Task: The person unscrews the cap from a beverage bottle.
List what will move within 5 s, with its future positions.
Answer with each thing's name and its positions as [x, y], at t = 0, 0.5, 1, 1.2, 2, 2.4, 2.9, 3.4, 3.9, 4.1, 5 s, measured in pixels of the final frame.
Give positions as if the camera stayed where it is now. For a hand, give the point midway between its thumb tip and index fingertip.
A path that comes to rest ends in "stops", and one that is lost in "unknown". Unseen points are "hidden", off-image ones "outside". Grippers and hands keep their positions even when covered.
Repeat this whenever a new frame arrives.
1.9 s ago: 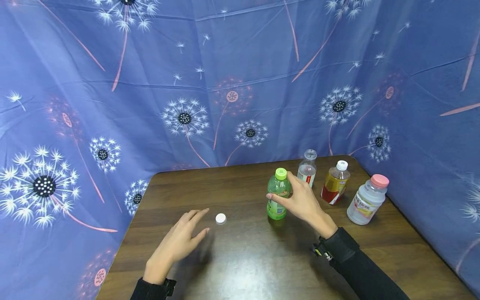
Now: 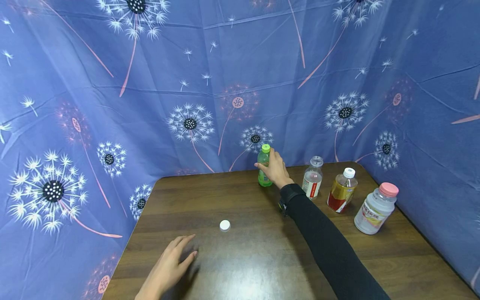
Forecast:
clear bottle with red and white label: [313, 178] [313, 178] [313, 178] [313, 178] [313, 178] [313, 178] [313, 178] [311, 178] [310, 179] [309, 181] [298, 204]
left hand: [195, 248] [195, 248] [195, 249] [196, 248] [191, 248] [190, 252] [194, 253] [195, 254] [197, 254] [200, 252] [220, 239]
right hand: [265, 155] [265, 155] [265, 155] [266, 153] [295, 144] [314, 149] [316, 155] [315, 169] [314, 172] [312, 174] [298, 198]

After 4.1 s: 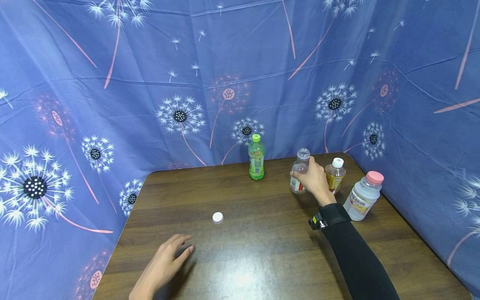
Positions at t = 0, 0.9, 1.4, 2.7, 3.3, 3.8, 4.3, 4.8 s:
clear bottle with red and white label: [299, 172] [289, 195] [279, 210] [265, 237] stops
white bottle cap: [217, 217] [217, 217] [217, 217] [220, 217] [220, 217] [220, 216] [229, 211] [246, 200]
left hand: [192, 246] [213, 232] [228, 229] [227, 215] [225, 221] [225, 219] [234, 212] [253, 202]
right hand: [303, 166] [289, 189] [276, 205] [260, 237] stops

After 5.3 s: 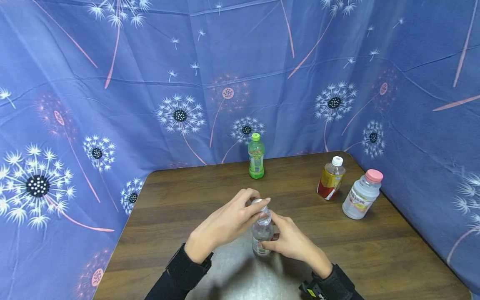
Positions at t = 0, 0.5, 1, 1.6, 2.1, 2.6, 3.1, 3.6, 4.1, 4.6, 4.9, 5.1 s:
white bottle cap: [260, 205] [263, 211] stops
left hand: [267, 210] [272, 216] [271, 221] [276, 221] [271, 219] stops

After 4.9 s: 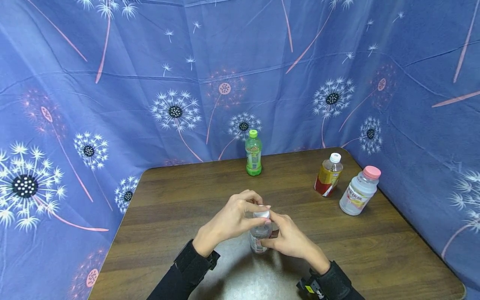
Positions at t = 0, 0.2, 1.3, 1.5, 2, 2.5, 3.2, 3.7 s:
clear bottle with red and white label: [260, 232] [260, 232] [263, 229] [265, 222] [273, 195] [283, 172] [290, 162] [293, 163]
white bottle cap: [262, 213] [262, 213] [263, 209] [268, 201] [278, 175] [288, 151] [293, 143] [298, 144]
left hand: [271, 217] [271, 218] [227, 221] [213, 223] [191, 231] [189, 236] [184, 237] [181, 238]
right hand: [256, 230] [257, 230] [260, 225] [263, 218] [273, 192] [284, 166] [292, 156] [297, 157]

